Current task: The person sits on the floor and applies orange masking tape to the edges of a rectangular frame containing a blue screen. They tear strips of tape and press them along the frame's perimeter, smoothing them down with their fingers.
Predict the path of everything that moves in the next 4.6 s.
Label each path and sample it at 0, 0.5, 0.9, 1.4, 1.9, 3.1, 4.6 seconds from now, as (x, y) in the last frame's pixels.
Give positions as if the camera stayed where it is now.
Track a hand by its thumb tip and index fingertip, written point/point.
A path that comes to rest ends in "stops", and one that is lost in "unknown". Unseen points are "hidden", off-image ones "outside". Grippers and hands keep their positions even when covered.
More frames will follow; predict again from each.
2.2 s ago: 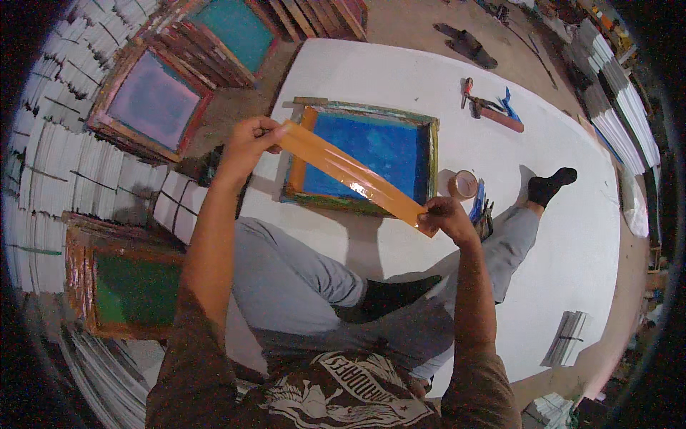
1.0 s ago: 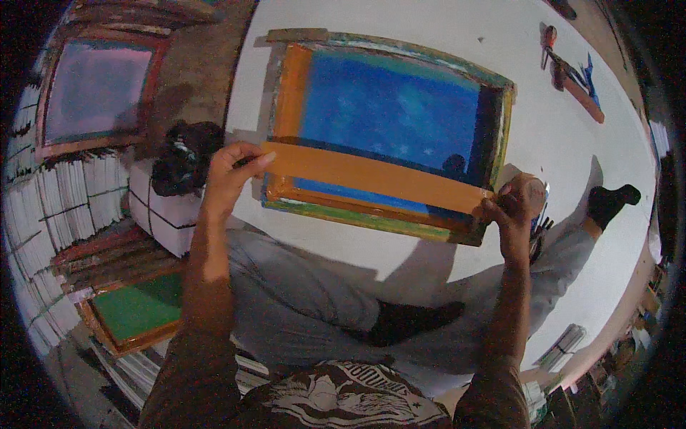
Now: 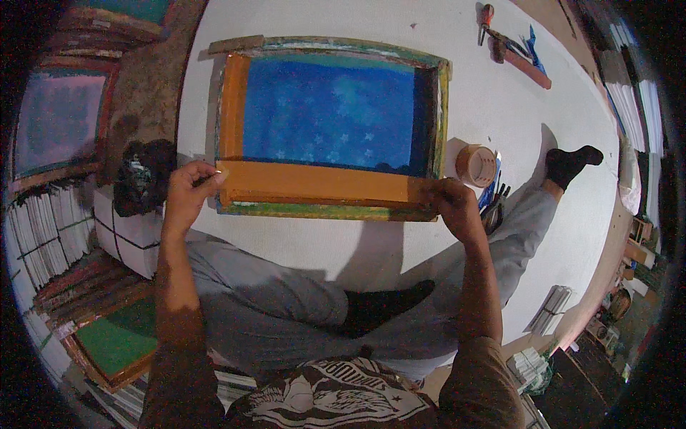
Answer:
strip of orange tape: (325, 182) (324, 186) (323, 190) (325, 197) (326, 207) (325, 211) (321, 218)
left hand: (222, 175)/(216, 175) (225, 178)/(218, 178) (223, 174)/(217, 175) (228, 182)/(221, 180) (235, 195)/(235, 184) (237, 194)/(234, 194) (246, 191)/(248, 164)
right hand: (433, 198)/(430, 190) (431, 197)/(427, 189) (432, 196)/(428, 189) (435, 201)/(429, 195) (427, 203)/(419, 195) (429, 201)/(416, 198) (419, 201)/(409, 186)

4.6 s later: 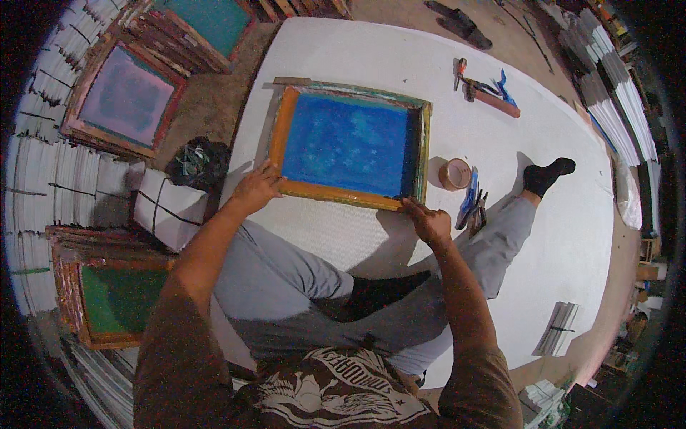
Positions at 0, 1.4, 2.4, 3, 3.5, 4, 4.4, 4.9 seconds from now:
left hand: (278, 195)/(283, 174) (381, 176)/(363, 155) (372, 178)/(362, 155) (364, 177)/(350, 152) (320, 169)/(303, 143) (292, 157)/(268, 142) (261, 160)/(238, 156) (291, 155)/(268, 141)
right hand: (415, 215)/(407, 201) (420, 182)/(420, 166) (379, 181)/(392, 158) (385, 174)/(401, 153) (385, 175)/(401, 154) unknown

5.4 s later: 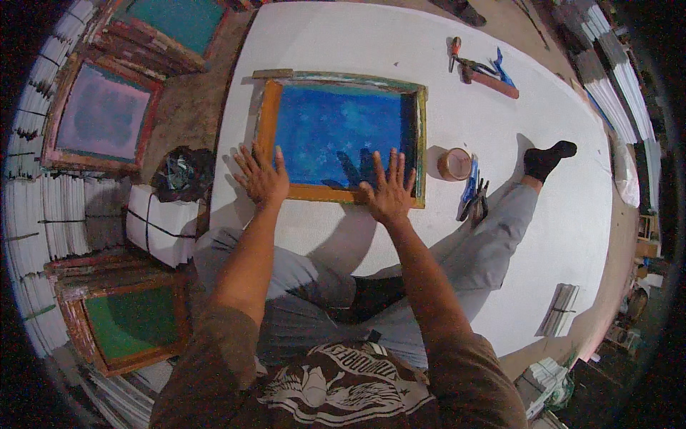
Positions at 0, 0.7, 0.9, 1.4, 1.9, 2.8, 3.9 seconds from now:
strip of orange tape: (334, 195) (334, 195) (334, 195) (331, 205) (258, 165) (289, 149) (293, 145)
wooden frame with blue screen: (342, 137) (342, 137) (342, 137) (346, 135) (320, 136) (346, 147) (349, 144)
right hand: (362, 181)/(378, 152) (389, 178)/(412, 151) (389, 181)/(407, 154) (412, 177)/(426, 154) (353, 214)/(366, 187) (405, 193)/(420, 178) (312, 100)/(312, 83)

